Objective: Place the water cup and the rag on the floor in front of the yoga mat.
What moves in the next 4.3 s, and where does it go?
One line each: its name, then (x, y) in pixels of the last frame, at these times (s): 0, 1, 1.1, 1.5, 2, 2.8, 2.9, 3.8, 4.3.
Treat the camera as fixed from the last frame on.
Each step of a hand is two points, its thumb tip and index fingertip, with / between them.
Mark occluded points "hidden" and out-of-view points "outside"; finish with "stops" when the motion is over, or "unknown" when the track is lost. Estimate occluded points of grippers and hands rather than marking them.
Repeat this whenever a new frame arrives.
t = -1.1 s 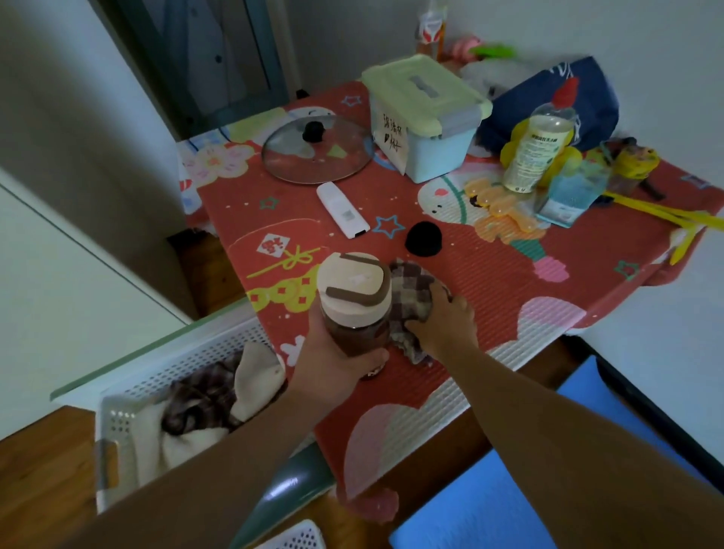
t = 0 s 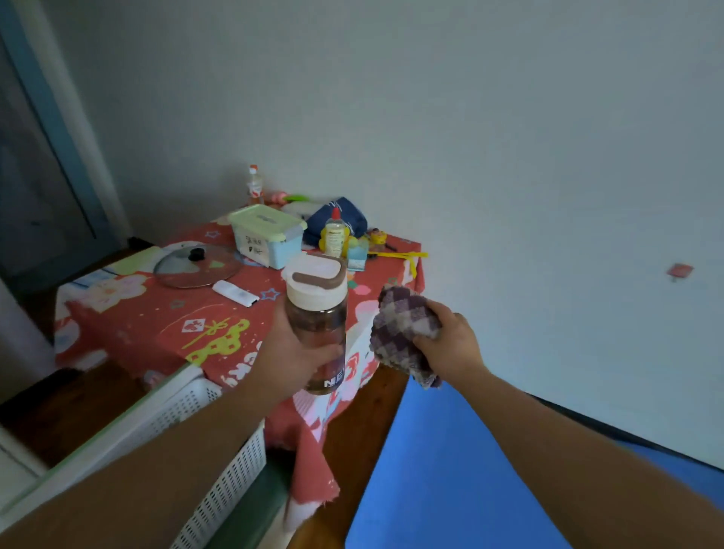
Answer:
brown water bottle with white lid: (318, 325) outside outside outside outside outside outside outside outside
purple and gray checkered rag: (406, 334) outside outside outside outside outside outside outside outside
left hand: (342, 353)/(308, 297) outside outside outside outside outside outside outside outside
right hand: (415, 331)/(427, 297) outside outside outside outside outside outside outside outside

